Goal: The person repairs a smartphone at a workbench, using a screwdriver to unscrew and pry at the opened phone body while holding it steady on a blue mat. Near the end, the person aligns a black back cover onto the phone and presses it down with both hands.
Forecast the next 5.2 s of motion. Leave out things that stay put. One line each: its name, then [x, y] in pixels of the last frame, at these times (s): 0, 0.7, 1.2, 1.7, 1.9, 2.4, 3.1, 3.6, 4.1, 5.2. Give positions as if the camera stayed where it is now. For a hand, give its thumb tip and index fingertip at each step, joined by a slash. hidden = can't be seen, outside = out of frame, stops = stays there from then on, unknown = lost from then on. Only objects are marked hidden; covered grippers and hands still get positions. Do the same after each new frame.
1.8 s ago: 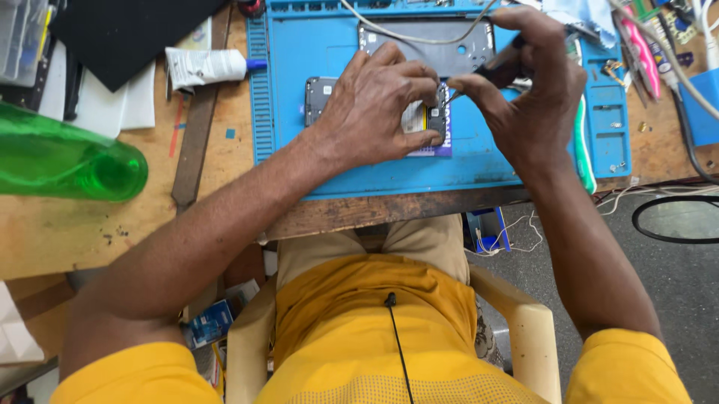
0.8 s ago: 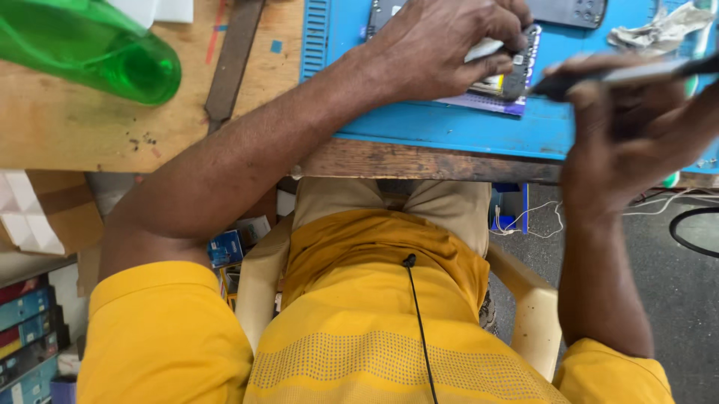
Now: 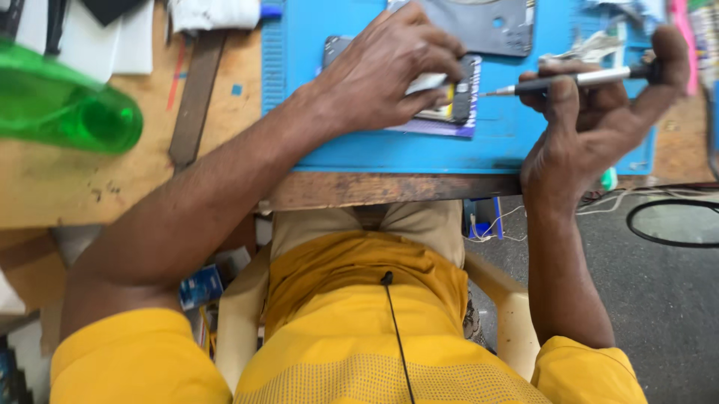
black and silver precision screwdriver: [573, 81] [550, 53] [549, 56] [543, 65] [543, 64] [545, 68] [511, 67] [517, 58] [504, 52] [514, 55]
left hand: [441, 98]/[454, 79] [438, 107]/[452, 61] [440, 112]/[452, 65] [441, 110]/[453, 67] [442, 110]/[454, 67] [441, 110]/[454, 76] [440, 131]/[457, 74] [430, 134]/[460, 48] [404, 126]/[438, 49] [412, 121]/[443, 60]
right hand: [547, 88]/[649, 50] [528, 54]/[602, 18] [532, 59]/[605, 21] [531, 65]/[603, 26] [529, 65]/[600, 27] [529, 82]/[602, 34] [472, 73]/[521, 25] [477, 69]/[525, 15] [485, 61]/outside [500, 72]/[545, 23]

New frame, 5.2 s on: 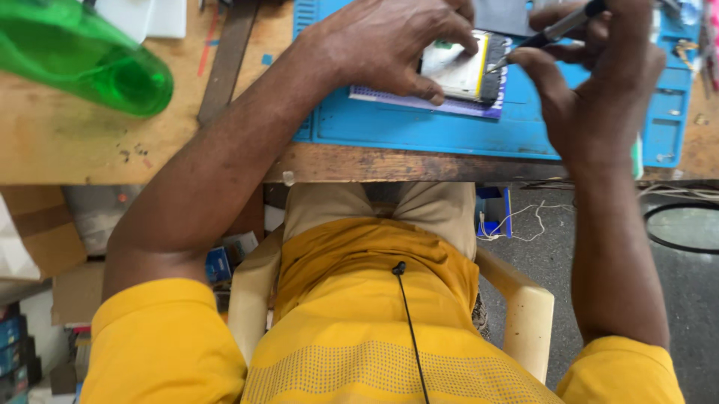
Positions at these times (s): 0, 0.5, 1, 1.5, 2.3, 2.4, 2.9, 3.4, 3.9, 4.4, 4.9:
black and silver precision screwdriver: [550, 35] [530, 94] [520, 96] [599, 90] [591, 83] [589, 84] [586, 87] [583, 89] [574, 56] [565, 38] [567, 45]
left hand: [435, 105]/[472, 44] [450, 90]/[478, 43] [448, 92]/[479, 43] [448, 109]/[491, 74] stops
right hand: [533, 54]/outside [503, 100]/[589, 63] [502, 102]/[591, 69] [578, 88]/[686, 74] [567, 81]/[668, 64] [567, 83]/[666, 65] [567, 87]/[661, 72] [563, 89]/[658, 75] [541, 58]/[629, 11] [534, 52]/outside [535, 55]/outside

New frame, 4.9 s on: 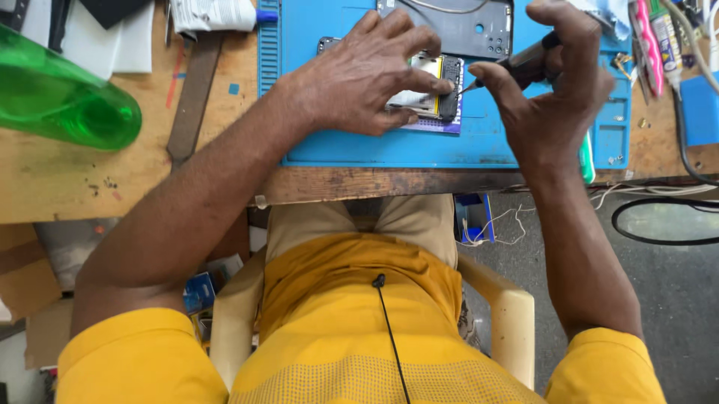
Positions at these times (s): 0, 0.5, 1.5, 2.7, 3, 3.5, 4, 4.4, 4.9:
black and silver precision screwdriver: [512, 63] [507, 57] [484, 114] [532, 87] [532, 89] [537, 92] [508, 91] [493, 81] [502, 86]
left hand: [413, 123]/[449, 94] [413, 123]/[448, 92] [428, 70]/[448, 45] [422, 121]/[450, 103] [422, 122]/[447, 103] [422, 125]/[447, 103] [421, 126]/[449, 92] stops
right hand: [486, 72]/[537, 8] [492, 64]/[545, 5] [477, 116]/[554, 85] [517, 97]/[584, 52] [516, 97]/[583, 54] [517, 105]/[594, 60] [474, 98]/[525, 51] [463, 86]/[508, 42] [469, 89]/[523, 39]

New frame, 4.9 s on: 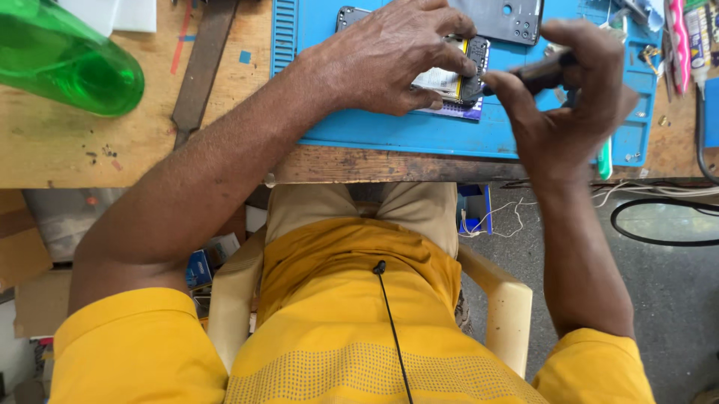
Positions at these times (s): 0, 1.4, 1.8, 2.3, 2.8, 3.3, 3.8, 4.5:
black and silver precision screwdriver: [528, 73] [578, 151] [709, 192] [697, 192] [649, 172] [525, 115] [514, 121] [516, 113]
opened smartphone body: [410, 56] [393, 62] [386, 61] [387, 62] [391, 65] [405, 63] [410, 60] [411, 60]
left hand: [436, 108]/[472, 76] [418, 110]/[460, 80] [404, 113]/[442, 81] [406, 113]/[442, 82] [415, 108]/[455, 79] [432, 128]/[435, 112] [424, 111]/[425, 98] [412, 83]/[415, 69]
right hand: [491, 75]/[558, 22] [567, 147]/[680, 144] [710, 186]/outside [696, 181]/outside [649, 168]/outside [512, 112]/[591, 98] [503, 118]/[584, 101] [500, 109]/[572, 102]

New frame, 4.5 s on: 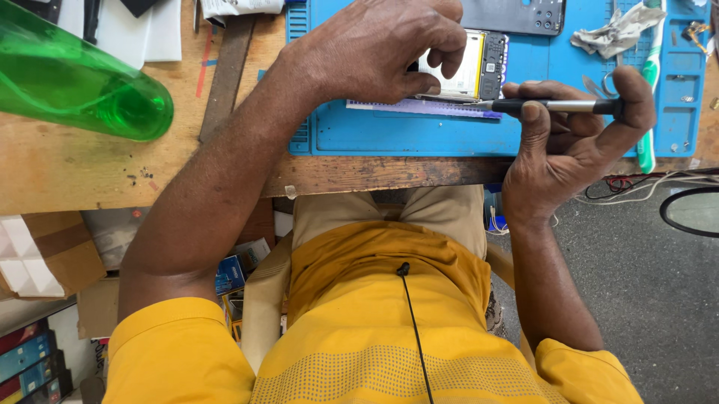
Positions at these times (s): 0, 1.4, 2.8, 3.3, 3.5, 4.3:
black and silver precision screwdriver: [544, 107] [589, 41] [574, 41] [584, 39] [585, 37] [581, 43]
left hand: [432, 83]/[433, 69] [445, 115]/[476, 45] [446, 113]/[483, 51] [449, 114]/[482, 67] [449, 114]/[482, 66] [447, 110]/[479, 50]
right hand: [525, 104]/[606, 92] [574, 40]/[657, 12] [551, 40]/[635, 2] [571, 52]/outside [572, 47]/outside [564, 42]/[655, 1]

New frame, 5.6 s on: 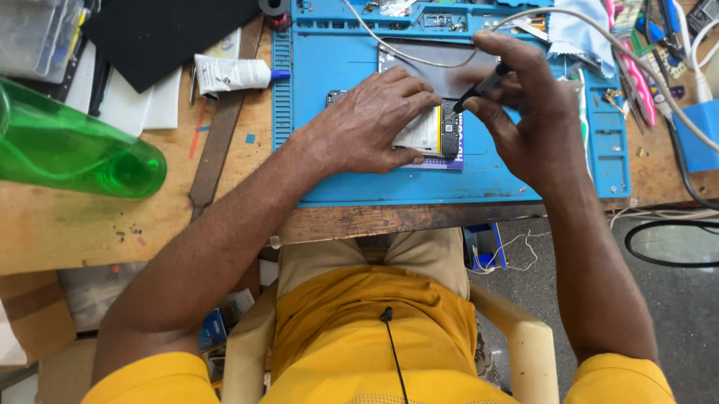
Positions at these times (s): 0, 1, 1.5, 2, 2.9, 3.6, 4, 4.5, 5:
black and silver precision screwdriver: [483, 85] [498, 81] [480, 158] [546, 98] [525, 81] [524, 82] [530, 81] [526, 83] [504, 82]
left hand: [417, 163]/[438, 96] [417, 162]/[438, 103] [421, 146]/[442, 103] [421, 152]/[438, 105] [420, 168]/[440, 112] [425, 168]/[455, 114] [434, 171]/[449, 114] [424, 174]/[449, 113] [427, 170]/[446, 117]
right hand: [461, 97]/[496, 43] [486, 98]/[539, 47] [462, 160]/[524, 126] [527, 96]/[610, 58] [508, 74]/[565, 42] [510, 75]/[564, 43] [516, 82]/[581, 44] [513, 91]/[576, 50] [482, 83]/[526, 42]

